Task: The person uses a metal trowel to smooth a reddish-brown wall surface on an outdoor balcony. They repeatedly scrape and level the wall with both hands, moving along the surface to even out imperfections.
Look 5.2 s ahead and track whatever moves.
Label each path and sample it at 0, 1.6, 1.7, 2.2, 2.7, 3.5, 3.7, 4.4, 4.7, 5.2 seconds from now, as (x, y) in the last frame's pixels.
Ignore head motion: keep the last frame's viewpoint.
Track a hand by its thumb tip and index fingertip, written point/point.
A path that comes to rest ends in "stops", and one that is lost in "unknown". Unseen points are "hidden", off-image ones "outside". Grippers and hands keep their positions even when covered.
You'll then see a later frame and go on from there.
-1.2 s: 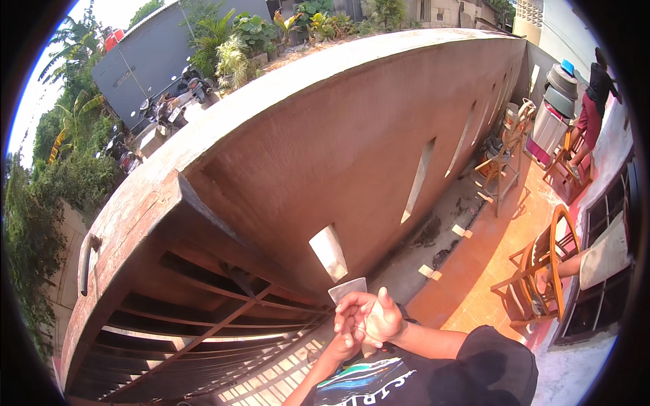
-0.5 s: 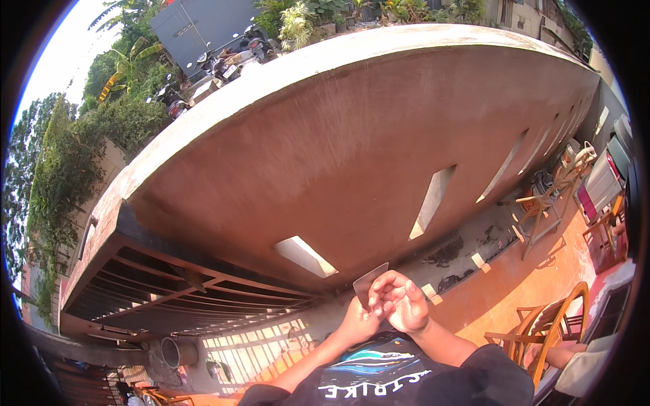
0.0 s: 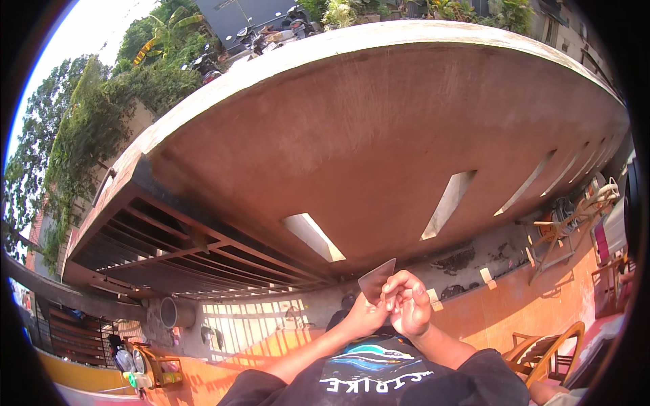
metal scraper trowel with wooden handle: (374, 284) (341, 182) (342, 186) (336, 172) (336, 183) (337, 177) (336, 154) (338, 171) (331, 188) (335, 202)
left hand: (395, 300)/(399, 295) (334, 170)/(355, 194) (337, 175)/(356, 199) (327, 160)/(350, 183) (331, 172)/(352, 195) (333, 157)/(354, 182) (318, 155)/(346, 173) (326, 164)/(350, 186) (324, 165)/(345, 189) (328, 192)/(349, 208)
right hand: (419, 286)/(386, 289) (332, 247)/(329, 233) (333, 251)/(329, 234) (331, 239)/(331, 228) (332, 247)/(328, 235) (331, 233)/(329, 224) (333, 234)/(332, 227) (335, 237)/(336, 236) (328, 234)/(331, 236) (339, 256)/(342, 259)

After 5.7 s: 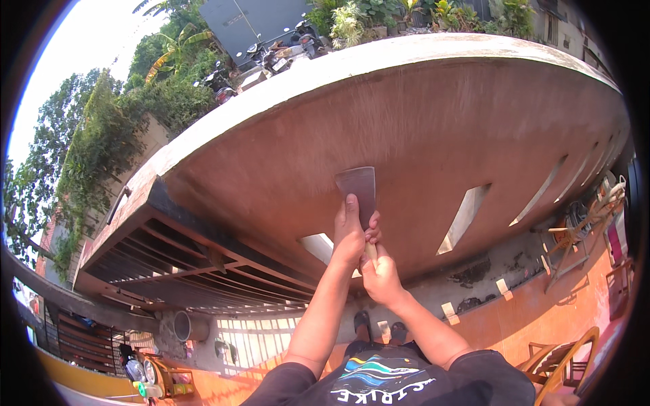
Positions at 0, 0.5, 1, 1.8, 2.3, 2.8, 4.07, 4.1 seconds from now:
metal scraper trowel with wooden handle: (361, 206) (354, 203) (366, 211) (387, 138) (381, 183) (390, 140) (378, 134) (377, 133)
left hand: (350, 192)/(367, 200) (343, 193)/(361, 203) (353, 192)/(368, 203) (371, 136)/(400, 158) (372, 148)/(413, 169) (369, 141)/(416, 157) (358, 134)/(406, 149) (355, 130)/(405, 144)
right hand: (364, 255)/(361, 246) (358, 258)/(358, 249) (364, 255)/(361, 248) (380, 227)/(374, 222) (374, 219)/(373, 227) (380, 226)/(381, 234) (371, 230)/(371, 229) (370, 231)/(370, 227)

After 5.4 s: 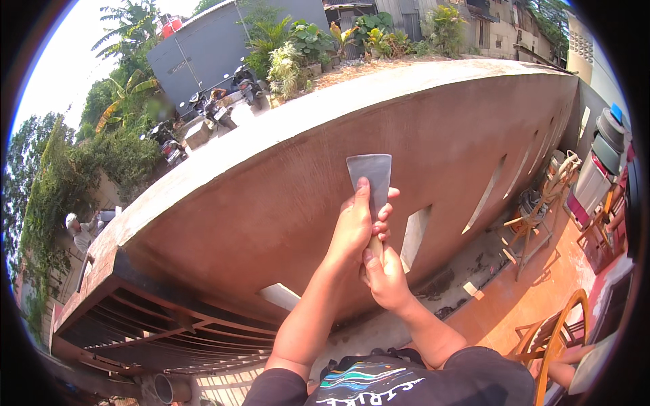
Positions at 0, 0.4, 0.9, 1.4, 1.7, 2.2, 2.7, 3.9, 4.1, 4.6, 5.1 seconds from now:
metal scraper trowel with wooden handle: (373, 196) (405, 160) (408, 162) (405, 169) (407, 164) (394, 151) (380, 205) (401, 213) (407, 166) (425, 175) (436, 156)
left hand: (364, 175)/(396, 193) (391, 149)/(425, 163) (395, 147)/(429, 159) (396, 149)/(428, 164) (397, 147)/(428, 162) (381, 144)/(416, 158) (372, 172)/(406, 190) (398, 180)/(423, 199) (395, 162)/(423, 179) (419, 147)/(441, 171) (429, 136)/(451, 155)
right hand: (364, 250)/(357, 240) (405, 225)/(401, 233) (408, 222)/(403, 232) (400, 224)/(394, 225) (403, 222)/(396, 225) (390, 226)/(387, 232) (374, 246)/(373, 252) (389, 243)/(381, 245) (399, 232)/(395, 232) (410, 214)/(404, 218) (425, 199)/(422, 212)

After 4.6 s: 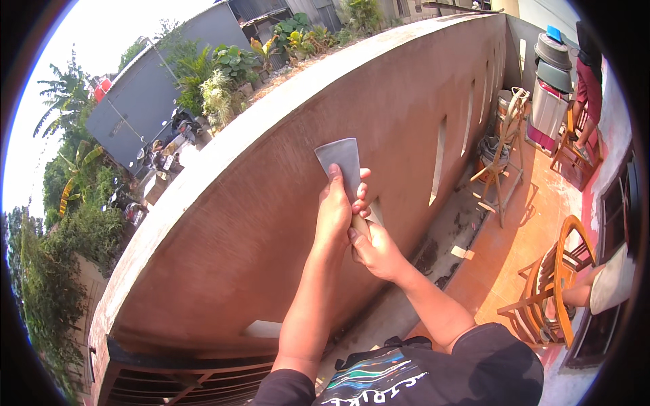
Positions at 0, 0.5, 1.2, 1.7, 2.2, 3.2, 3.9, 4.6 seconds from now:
metal scraper trowel with wooden handle: (347, 180) (351, 157) (282, 269) (213, 294) (230, 301) (218, 294) (207, 276) (216, 274)
left hand: (329, 155)/(365, 168) (335, 141)/(369, 148) (262, 252)/(304, 262) (188, 299)/(229, 293) (207, 285)/(245, 287) (197, 281)/(234, 284) (180, 289)/(223, 296) (192, 284)/(237, 291)
right hand: (345, 224)/(342, 229) (353, 207)/(355, 220) (294, 305)/(297, 308) (246, 342)/(251, 341) (246, 338)/(257, 343) (236, 340)/(247, 342) (245, 333)/(245, 320) (255, 334)/(260, 318)

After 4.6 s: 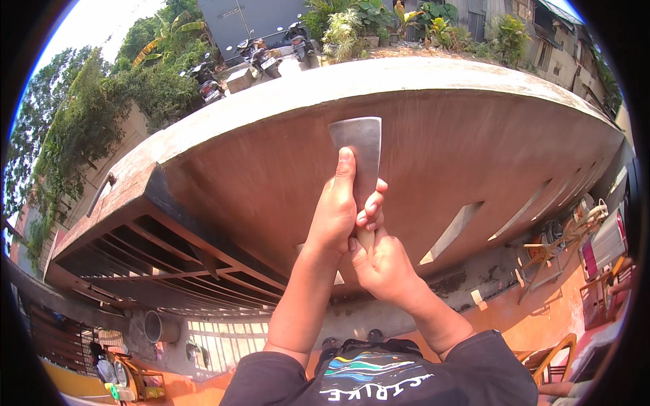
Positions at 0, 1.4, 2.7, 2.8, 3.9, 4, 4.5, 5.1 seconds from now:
metal scraper trowel with wooden handle: (362, 171) (320, 171) (302, 203) (300, 189) (339, 217) (342, 201) (349, 215) (320, 206)
left hand: (338, 162)/(378, 199) (294, 169)/(343, 190) (287, 174)/(330, 206) (279, 165)/(329, 194) (328, 183)/(358, 216) (325, 180)/(361, 207) (336, 200)/(365, 224) (299, 180)/(337, 209)
right hand: (353, 253)/(360, 240) (316, 253)/(316, 253) (288, 255)/(294, 255) (288, 252)/(294, 251) (324, 261)/(324, 265) (334, 257)/(332, 259) (345, 274)/(349, 285) (314, 261)/(313, 267)

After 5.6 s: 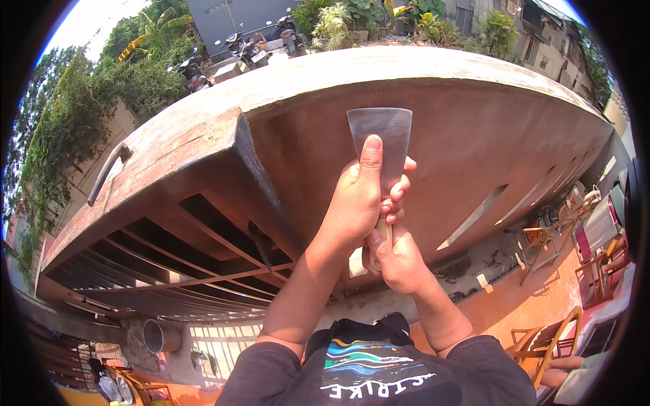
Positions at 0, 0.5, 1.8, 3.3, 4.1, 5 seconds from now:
metal scraper trowel with wooden handle: (382, 162) (359, 209) (353, 171) (352, 210) (349, 186) (362, 182)
left hand: (369, 156)/(404, 185) (350, 171)/(386, 202) (334, 161)/(376, 185) (348, 168)/(385, 198) (335, 162)/(374, 189) (344, 179)/(379, 208)
right hand: (368, 248)/(363, 248) (347, 262)/(344, 251) (346, 257)/(341, 243) (340, 266)/(337, 259) (346, 260)/(343, 254) (354, 262)/(351, 253)

